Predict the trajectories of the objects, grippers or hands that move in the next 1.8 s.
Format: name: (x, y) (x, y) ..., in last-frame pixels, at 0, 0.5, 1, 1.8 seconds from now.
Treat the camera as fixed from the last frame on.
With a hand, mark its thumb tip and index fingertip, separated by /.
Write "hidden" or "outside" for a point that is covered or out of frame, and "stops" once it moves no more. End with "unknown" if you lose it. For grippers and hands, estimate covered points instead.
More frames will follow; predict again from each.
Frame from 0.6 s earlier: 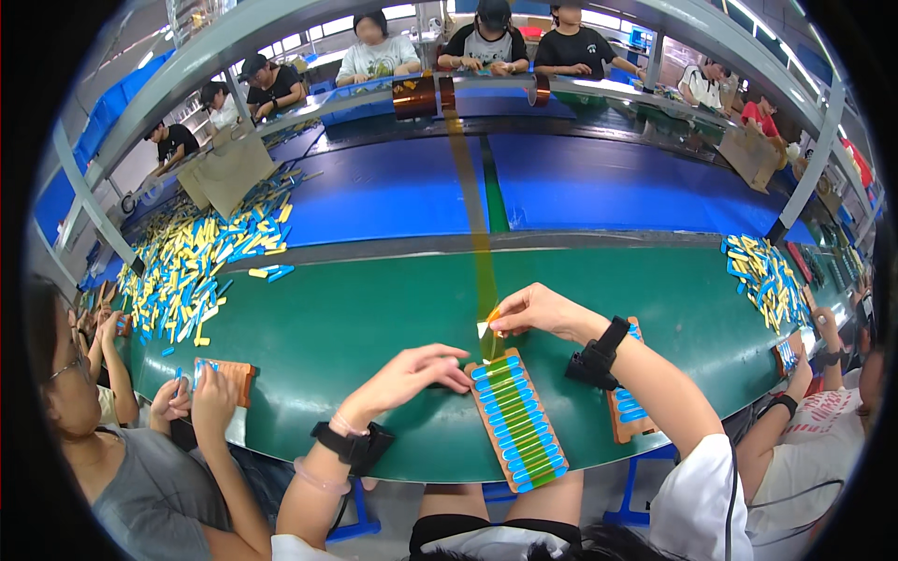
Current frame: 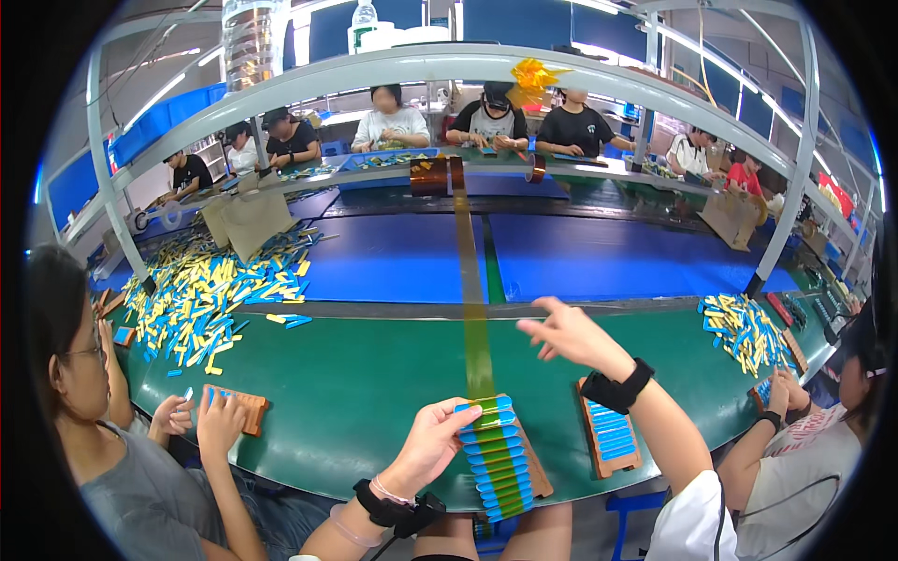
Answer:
taped strip of blue pieces: (497, 457) (432, 453) (423, 460) (451, 471)
wooden slotted tray: (525, 460) (479, 434) (347, 335) (408, 362)
left hand: (472, 410)/(482, 410) (392, 400)/(426, 397) (386, 444)/(423, 424) (416, 433)/(412, 413)
right hand: (522, 327)/(530, 321) (487, 468)/(492, 402) (387, 367)/(378, 316) outside

